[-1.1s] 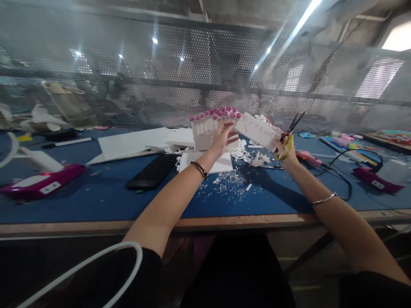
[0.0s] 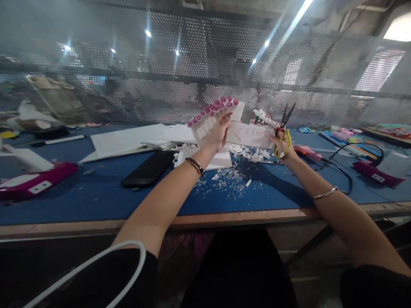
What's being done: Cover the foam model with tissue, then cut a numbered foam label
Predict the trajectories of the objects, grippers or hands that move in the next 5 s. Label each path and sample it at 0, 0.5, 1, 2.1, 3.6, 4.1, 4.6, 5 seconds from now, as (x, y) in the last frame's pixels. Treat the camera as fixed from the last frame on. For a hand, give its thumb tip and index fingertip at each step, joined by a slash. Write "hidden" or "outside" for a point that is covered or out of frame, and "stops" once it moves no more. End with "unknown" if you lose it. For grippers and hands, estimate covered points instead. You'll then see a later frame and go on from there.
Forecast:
yellow-handled scissors: (284, 132) (284, 132) (282, 133) (286, 132) (260, 149) (257, 147) (259, 146) (261, 148)
white foam strip with red numbers: (250, 135) (251, 136) (250, 136) (252, 134) (252, 124) (260, 101) (264, 114) (268, 110)
white foam model with pink-tipped rolls: (215, 120) (216, 120) (216, 120) (214, 121) (217, 128) (225, 123) stops
left hand: (231, 119)/(232, 111) (233, 124)/(233, 112) (233, 124)/(232, 115) (232, 123)/(230, 116) (237, 114)/(229, 103) (227, 97)/(220, 93) (237, 98)/(235, 100) (242, 111)/(239, 120)
right hand: (266, 135)/(267, 132) (267, 134)/(268, 131) (266, 133)/(264, 131) (273, 129)/(271, 131) (249, 150)/(256, 153) (244, 151)/(253, 151) (246, 145)/(253, 152) (249, 144)/(258, 156)

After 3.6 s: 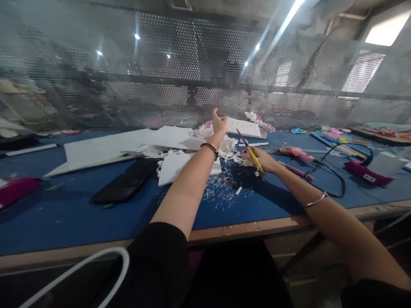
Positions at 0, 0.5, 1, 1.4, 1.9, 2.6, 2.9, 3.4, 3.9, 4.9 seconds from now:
white foam strip with red numbers: (243, 127) (249, 103) (253, 117) (256, 113) (253, 116) (251, 115) (251, 113) (248, 113) (253, 120) (249, 121)
left hand: (227, 118)/(218, 107) (214, 100)/(207, 96) (223, 101)/(222, 103) (228, 115)/(226, 124) (233, 129)/(230, 134) (231, 132)/(232, 137) (231, 131)/(233, 137) (230, 133)/(231, 138) (236, 138)/(234, 145) (226, 131)/(224, 146)
right hand: (239, 155)/(247, 158) (233, 157)/(244, 157) (234, 151)/(243, 158) (237, 150)/(249, 162) (237, 150)/(248, 163) (234, 151)/(246, 166) (235, 152)/(249, 164) (235, 151)/(249, 164) (238, 150)/(249, 167) (231, 157)/(246, 165)

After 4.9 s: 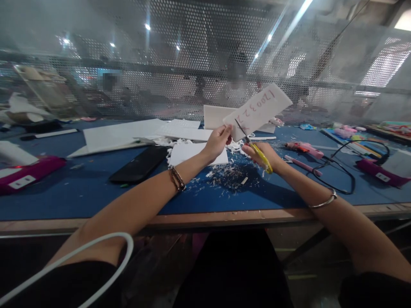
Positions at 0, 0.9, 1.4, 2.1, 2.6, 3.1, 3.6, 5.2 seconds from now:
yellow-handled scissors: (252, 145) (250, 143) (250, 143) (250, 143) (252, 145) (252, 143) (247, 145) (274, 125)
white foam strip with red numbers: (258, 111) (255, 105) (255, 110) (256, 113) (256, 114) (265, 115) (262, 114) (248, 131)
left hand: (235, 121)/(232, 136) (229, 119)/(230, 132) (232, 121)/(229, 136) (234, 123)/(232, 138) (236, 123)/(233, 141) (241, 129)/(238, 144) (243, 129)/(241, 130) unknown
right hand: (239, 147)/(252, 156) (243, 144)/(244, 151) (243, 143)/(251, 156) (240, 145)/(248, 154) (243, 141)/(249, 157) (244, 141)/(249, 156) (239, 147)/(246, 158) (261, 128)/(270, 127)

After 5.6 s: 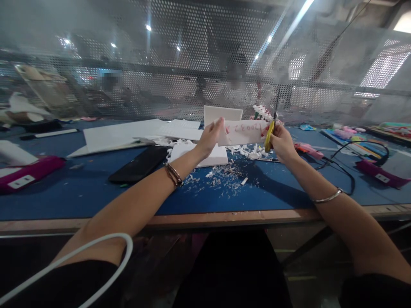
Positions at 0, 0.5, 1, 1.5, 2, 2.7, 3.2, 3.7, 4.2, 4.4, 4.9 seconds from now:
yellow-handled scissors: (272, 125) (270, 125) (271, 126) (280, 127) (262, 142) (265, 135) (255, 150) (253, 148) stops
white foam strip with red numbers: (247, 132) (245, 134) (246, 134) (244, 123) (252, 126) (243, 100) (235, 98) (248, 111) stops
small white foam piece: (222, 133) (222, 135) (225, 135) (224, 132) (223, 126) (222, 118) (215, 116) (225, 123) stops
left hand: (222, 113)/(223, 131) (226, 121)/(225, 122) (228, 119)/(226, 128) (222, 114)/(220, 124) unknown
right hand: (260, 129)/(268, 128) (257, 129)/(264, 129) (258, 131)/(264, 130) (266, 124)/(265, 130) (241, 144)/(244, 139) (250, 136)/(257, 140) (241, 156)/(248, 153) (241, 152)/(249, 156) (240, 151)/(253, 157) (240, 149)/(256, 156) (241, 149)/(249, 156)

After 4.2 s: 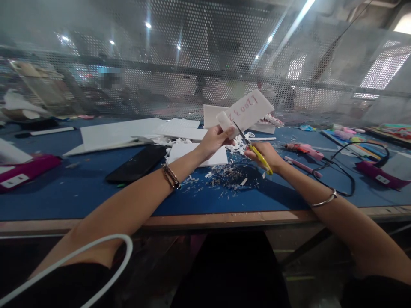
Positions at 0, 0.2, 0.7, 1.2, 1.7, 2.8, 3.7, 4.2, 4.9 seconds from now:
small white foam piece: (225, 122) (224, 121) (224, 121) (229, 126) (230, 126) (227, 128) (228, 130) (229, 130) (223, 123)
left hand: (237, 125)/(235, 128) (237, 124)/(234, 128) (237, 125)/(234, 128) (244, 131)/(239, 134) (242, 131)/(240, 134) (238, 130)/(235, 133) (240, 133)/(237, 136) (241, 134)/(238, 137) (235, 124)/(232, 130)
right hand: (240, 151)/(253, 157) (240, 149)/(256, 156) (241, 149)/(249, 156) (238, 150)/(249, 155) (240, 143)/(254, 157) (241, 148)/(243, 156) (239, 149)/(248, 161) (243, 148)/(248, 154) (244, 146)/(247, 154)

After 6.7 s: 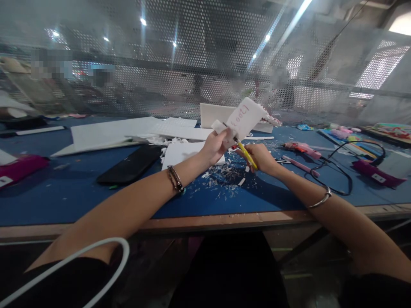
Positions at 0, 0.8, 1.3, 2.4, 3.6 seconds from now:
yellow-handled scissors: (243, 149) (270, 121) (270, 130) (267, 145) (262, 150)
white foam strip with red numbers: (246, 118) (235, 122) (244, 174) (256, 151) (252, 159)
small white foam piece: (220, 129) (212, 120) (231, 142) (229, 149) (237, 161)
left hand: (230, 128)/(230, 126) (223, 123)/(220, 122) (237, 150)/(238, 144) (233, 147)/(230, 147) (241, 161)/(240, 148)
right hand: (235, 153)/(245, 160) (252, 133)/(257, 133) (257, 130)/(260, 139) (254, 150)/(249, 152) (257, 160)/(259, 153)

